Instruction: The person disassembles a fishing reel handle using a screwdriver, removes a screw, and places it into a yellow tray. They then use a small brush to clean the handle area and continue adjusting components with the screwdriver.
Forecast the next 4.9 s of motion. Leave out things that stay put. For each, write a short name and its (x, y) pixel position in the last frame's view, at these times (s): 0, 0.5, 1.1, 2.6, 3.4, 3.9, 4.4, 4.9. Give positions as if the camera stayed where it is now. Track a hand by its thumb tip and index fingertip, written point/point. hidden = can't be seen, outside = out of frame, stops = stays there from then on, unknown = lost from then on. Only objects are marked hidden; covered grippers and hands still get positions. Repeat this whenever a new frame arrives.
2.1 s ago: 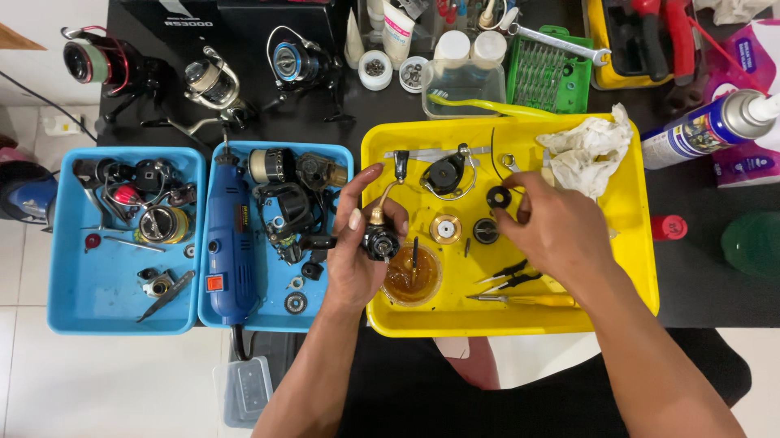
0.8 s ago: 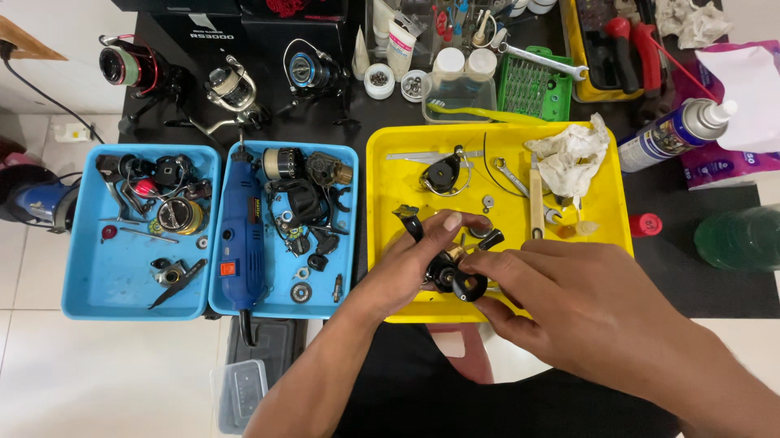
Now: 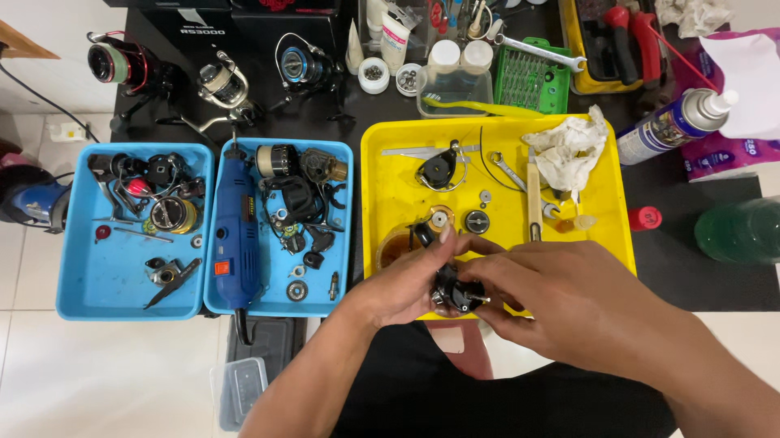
black fishing reel body with crank handle: (448, 290) (467, 294) (479, 289) (494, 248) stops
round black reel cover: (469, 296) (486, 298) (497, 293) (514, 248) stops
left hand: (455, 227)/(500, 250) (469, 301)/(506, 280) (475, 301)/(515, 278) (507, 265)/(538, 236) (507, 262)/(533, 232) (504, 260)/(530, 231) stops
right hand: (486, 310)/(469, 276) (497, 316)/(466, 271) (513, 312)/(488, 273) (535, 288)/(538, 269) (534, 283)/(537, 264) (534, 280)/(537, 260) (534, 280)/(536, 264) (533, 281)/(533, 272)

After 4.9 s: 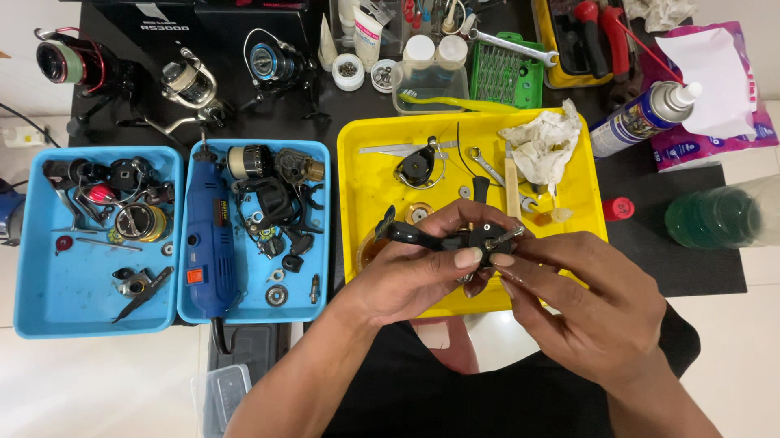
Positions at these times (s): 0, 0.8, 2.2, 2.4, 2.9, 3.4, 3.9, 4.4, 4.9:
black fishing reel body with crank handle: (469, 241) (468, 244) (415, 229) (408, 227) stops
round black reel cover: (491, 241) (488, 244) (429, 228) (420, 226) stops
left hand: (475, 258)/(508, 228) (470, 260)/(502, 230) (414, 242)/(443, 215) (407, 241)/(434, 214) (412, 239)/(439, 212) (409, 236)/(435, 213) (412, 236)/(437, 211) (403, 236)/(433, 211) (403, 235)/(433, 209)
right hand: (509, 276)/(508, 267) (513, 286)/(508, 267) (445, 285)/(455, 280) (444, 279)/(453, 274) (441, 270)/(438, 265) (443, 268)/(448, 267) (442, 267)/(433, 261) (447, 267)/(448, 272) (443, 273)/(433, 260)

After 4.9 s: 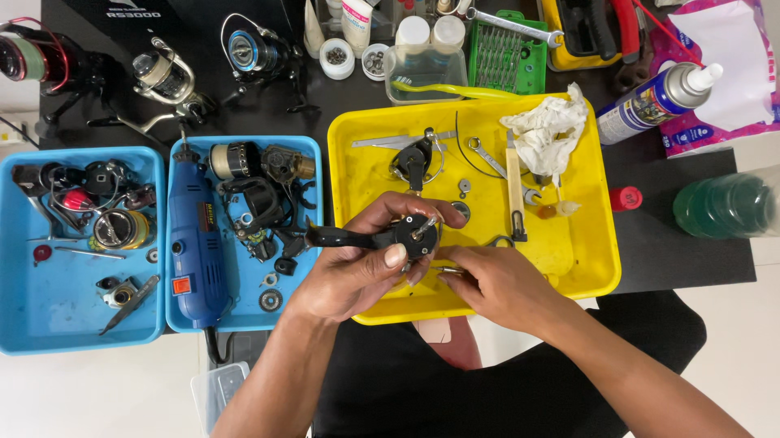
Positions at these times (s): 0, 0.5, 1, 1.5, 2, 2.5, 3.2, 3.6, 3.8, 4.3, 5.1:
black fishing reel body with crank handle: (405, 236) (407, 237) (439, 295) (436, 310) (414, 290) (405, 289) (399, 288) (402, 284) (413, 272) (401, 270) (396, 273)
round black reel cover: (418, 235) (420, 235) (453, 295) (448, 312) (423, 291) (413, 289) (407, 289) (412, 285) (423, 271) (410, 269) (401, 270)
yellow-handled screwdriver: hidden (527, 243) (530, 247) (516, 243) (510, 246) (501, 251) (499, 254) (502, 248) (510, 241) (503, 238) (501, 244)
left hand: (400, 251)/(432, 218) (408, 253)/(433, 223) (444, 309)/(466, 277) (444, 335)/(465, 298) (411, 311)/(437, 279) (402, 307)/(428, 279) (397, 309)/(423, 277) (398, 301)/(428, 274) (411, 285)/(439, 261) (385, 287)/(422, 251) (386, 286)/(417, 258)
right hand: (443, 276)/(432, 262) (538, 201)/(503, 218) (566, 196)/(538, 204) (560, 203)/(542, 208) (564, 214)/(548, 208) (554, 229)/(538, 222) (617, 198)/(601, 196) (581, 209)/(563, 209) (552, 220)/(536, 219) (553, 222)/(526, 210) (594, 200)/(587, 196)

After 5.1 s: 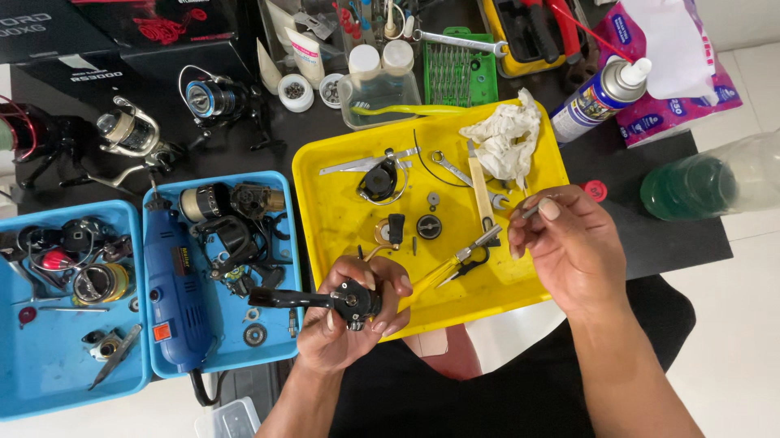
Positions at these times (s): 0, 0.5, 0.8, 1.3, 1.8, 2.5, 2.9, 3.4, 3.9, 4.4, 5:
black fishing reel body with crank handle: (349, 302) (347, 301) (349, 303) (345, 302) (349, 302) (324, 317) (331, 318) (328, 311) (337, 318) (324, 313) (344, 321)
round black reel cover: (353, 298) (352, 299) (352, 300) (348, 300) (352, 299) (322, 315) (328, 317) (327, 308) (346, 319) (332, 315) (353, 324)
yellow-handled screwdriver: (461, 257) (460, 258) (461, 257) (458, 261) (460, 259) (444, 275) (455, 279) (451, 276) (445, 265) (441, 271) (449, 274)
left hand: (339, 316)/(369, 285) (336, 318)/(366, 286) (335, 318)/(368, 286) (335, 316)/(367, 286) (336, 319)/(368, 287) (309, 330)/(342, 303) (310, 332)/(346, 304) (314, 326)/(349, 299) (328, 338)/(359, 305) (321, 336)/(353, 306) (338, 345)/(372, 308)
right hand: (540, 206)/(534, 202) (515, 236)/(506, 225) (510, 237)/(499, 228) (486, 252)/(469, 245) (497, 238)/(481, 233) (572, 177)/(554, 183) (550, 186)/(531, 194) (582, 202)/(556, 206) (551, 203)/(536, 209) (550, 206)/(530, 213) (558, 201)/(538, 209)

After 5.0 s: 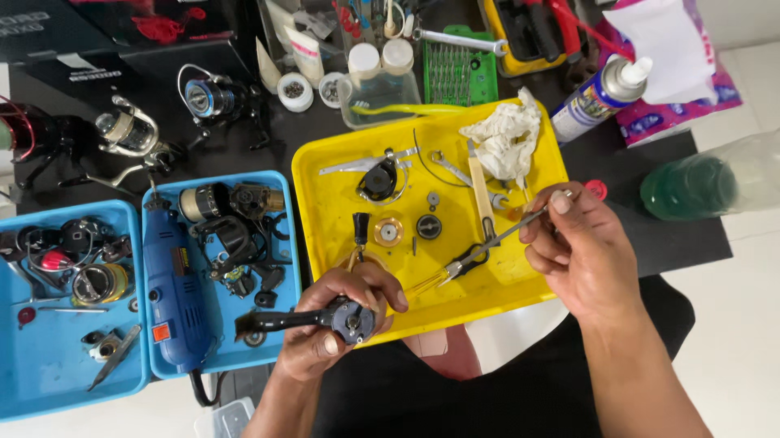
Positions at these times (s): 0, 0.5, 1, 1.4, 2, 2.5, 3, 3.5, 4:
black fishing reel body with crank handle: (344, 319) (340, 308) (317, 305) (319, 309) (322, 305) (345, 305) (292, 301) (284, 302) (297, 290)
round black reel cover: (353, 321) (347, 308) (314, 303) (316, 309) (322, 304) (354, 307) (299, 301) (291, 302) (300, 289)
yellow-handled screwdriver: (450, 271) (454, 271) (444, 275) (451, 284) (445, 278) (460, 273) (400, 254) (394, 260) (404, 254)
left hand: (338, 342)/(373, 306) (330, 327)/(364, 295) (299, 317)/(333, 294) (296, 324)/(332, 299) (305, 322)/(342, 296) (335, 325)/(376, 294) (282, 318)/(315, 284) (277, 318)/(310, 288) (279, 309)/(314, 271)
right hand: (559, 199)/(539, 206) (574, 206)/(553, 213) (600, 217)/(572, 219) (608, 225)/(574, 224) (569, 238)/(554, 245) (514, 254)/(466, 249) (465, 244)/(436, 224) (421, 253)/(418, 255) (476, 215)/(482, 203)

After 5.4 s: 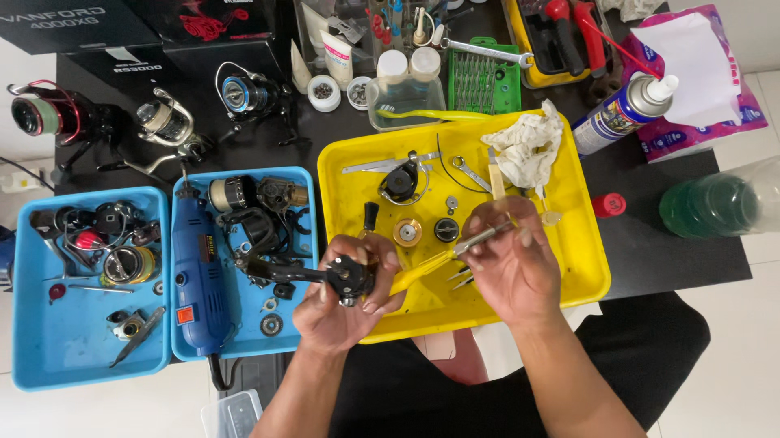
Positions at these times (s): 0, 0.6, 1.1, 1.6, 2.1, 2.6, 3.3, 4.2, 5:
black fishing reel body with crank handle: (345, 277) (381, 294) (370, 280) (386, 278) (387, 275) (396, 274) (402, 277) (414, 310) (397, 252)
round black reel cover: (347, 276) (389, 293) (385, 276) (406, 272) (406, 270) (414, 268) (422, 271) (432, 306) (413, 247)
yellow-handled screwdriver: (456, 251) (486, 239) (544, 268) (529, 272) (521, 258) (519, 261) (525, 270) (543, 302) (489, 237)
left hand: (323, 286)/(357, 262) (373, 313)/(402, 277) (375, 297)/(394, 262) (403, 290)/(412, 256) (406, 286)/(415, 253) (416, 285)/(421, 253) (426, 289)/(428, 257) (444, 322)/(439, 281) (424, 267)/(420, 233)
right hand: (505, 238)/(500, 224) (445, 275)/(435, 252) (551, 288)/(538, 277) (583, 279)/(556, 245) (575, 256)/(534, 231) (575, 267)/(522, 227) (594, 274)/(556, 258) (567, 322)/(564, 282) (512, 250)/(508, 229)

